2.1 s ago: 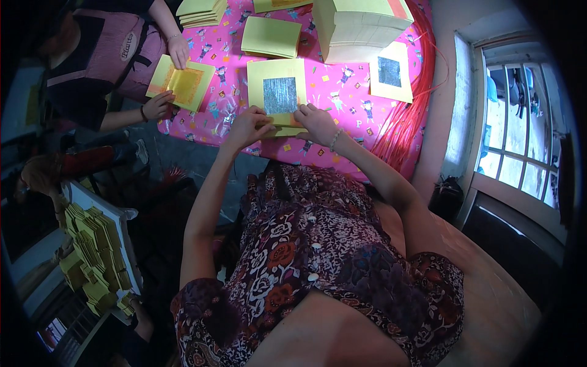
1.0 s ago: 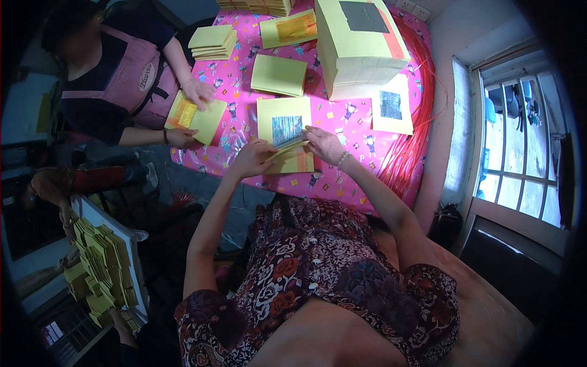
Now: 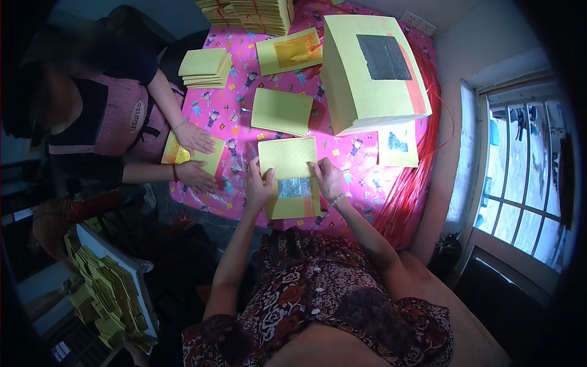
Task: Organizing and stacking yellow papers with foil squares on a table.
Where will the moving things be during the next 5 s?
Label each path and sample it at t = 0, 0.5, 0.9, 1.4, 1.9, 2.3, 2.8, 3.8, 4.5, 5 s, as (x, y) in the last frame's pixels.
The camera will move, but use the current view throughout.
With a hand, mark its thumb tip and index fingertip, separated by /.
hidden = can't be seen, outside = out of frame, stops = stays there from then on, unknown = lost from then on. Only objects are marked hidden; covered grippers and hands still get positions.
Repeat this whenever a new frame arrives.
batch of yellow papers with silver foil: (288, 158) (287, 159) (288, 158) (288, 157) (288, 158) (289, 157) (291, 156) (351, 176) (359, 182) (359, 182)
left hand: (270, 169)/(259, 158) (272, 170)/(259, 157) (271, 169)/(260, 162) (290, 172)/(279, 166) (289, 175)/(276, 165) (282, 177)/(276, 166) (272, 166)/(269, 181) (326, 182)/(323, 176) (291, 214)/(289, 199) (292, 212)/(289, 200)
right hand: (312, 164)/(320, 167) (311, 164)/(320, 167) (312, 163)/(321, 166) (311, 161)/(320, 161) (300, 177)/(304, 174) (299, 175)/(304, 170) (302, 174)/(300, 168) (362, 179)/(368, 170) (312, 213)/(313, 198) (311, 207)/(312, 201)

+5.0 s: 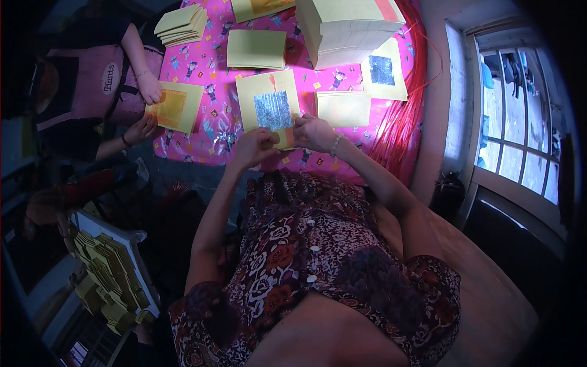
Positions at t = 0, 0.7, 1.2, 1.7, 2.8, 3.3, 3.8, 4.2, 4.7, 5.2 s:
batch of yellow papers with silver foil: (271, 110) (269, 110) (260, 100) (258, 83) (262, 84) stops
left hand: (277, 152)/(273, 140) (275, 154)/(272, 144) (248, 122)/(245, 119) (250, 109)/(240, 105) (251, 110)/(242, 104) (269, 111)/(252, 103) (265, 114)/(252, 103) (255, 115)/(247, 111) (248, 116)/(246, 113) (249, 106)/(257, 110)
right hand: (297, 146)/(298, 140) (294, 141)/(298, 137) (289, 130)/(290, 106) (288, 103)/(300, 101) (289, 103)/(300, 100) (286, 103)/(292, 98) (283, 114)/(289, 108) (288, 114)/(292, 110) (287, 114)/(288, 101) (280, 110)/(279, 106)

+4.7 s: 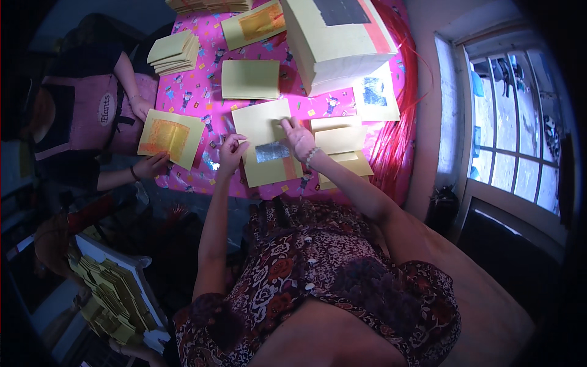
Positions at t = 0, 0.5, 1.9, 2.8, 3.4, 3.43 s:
batch of yellow papers with silver foil: (262, 121) (258, 117) (351, 137) (328, 133) stops
left hand: (247, 143)/(245, 140) (248, 133)/(256, 136) (311, 136)/(315, 134) (313, 145)/(303, 133) (322, 152)/(308, 130) (322, 152)/(307, 130)
right hand: (285, 140)/(285, 127) (278, 137)/(277, 133) (373, 141)/(373, 133) (348, 134)/(353, 129) (354, 134)/(361, 132) (352, 134)/(360, 132)

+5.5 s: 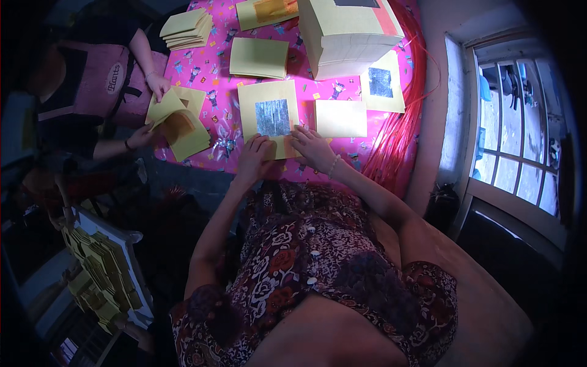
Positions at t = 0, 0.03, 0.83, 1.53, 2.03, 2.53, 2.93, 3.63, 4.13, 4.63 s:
batch of yellow papers with silver foil: (271, 118) (271, 118) (271, 118) (271, 118) (272, 115) (269, 104) stops
left hand: (270, 161)/(271, 142) (270, 161)/(271, 143) (272, 160)/(269, 150) (272, 156)/(270, 151) (256, 153)/(258, 137) (246, 117)/(245, 115) (248, 112)/(244, 112) (247, 112)/(239, 103) (247, 111)/(244, 105) (253, 112)/(250, 107)
right hand: (298, 160)/(292, 142) (298, 160)/(292, 142) (296, 153)/(296, 145) (296, 149)/(301, 147) (295, 142)/(297, 137) (295, 122)/(302, 119) (295, 111)/(303, 116) stops

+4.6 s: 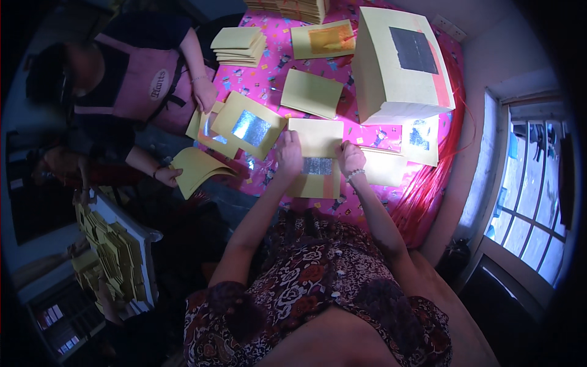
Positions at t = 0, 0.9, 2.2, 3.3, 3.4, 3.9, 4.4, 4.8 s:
batch of yellow papers with silver foil: (316, 138) (316, 137) (315, 136) (380, 165) (381, 165) (376, 162) (372, 162) (372, 159)
left hand: (296, 143)/(294, 138) (312, 150)/(298, 136) (294, 154)/(290, 153) (351, 171)/(347, 167) (355, 172)/(350, 167) (352, 170)/(346, 162) (349, 174)/(342, 161) (320, 174)/(317, 161)
right hand: (335, 146)/(343, 150) (326, 155)/(329, 150) (319, 157)/(322, 146) (392, 172)/(402, 164) (394, 172)/(403, 164) (389, 169)/(398, 160) (387, 167)/(395, 159) (402, 168)/(409, 162)

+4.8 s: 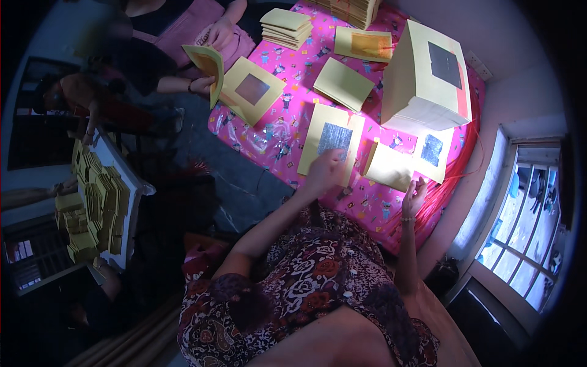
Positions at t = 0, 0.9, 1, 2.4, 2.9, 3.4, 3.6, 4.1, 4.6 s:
left hand: (341, 164)/(341, 151) (258, 121)/(251, 112) (257, 119)/(251, 113) (245, 110)/(243, 114) (242, 117)/(224, 121) (243, 118)/(238, 121) stops
right hand: (413, 181)/(419, 178) (388, 183)/(391, 177) (387, 184)/(391, 177) (278, 98)/(284, 86) (273, 103)/(272, 92) (270, 107)/(265, 98) stops

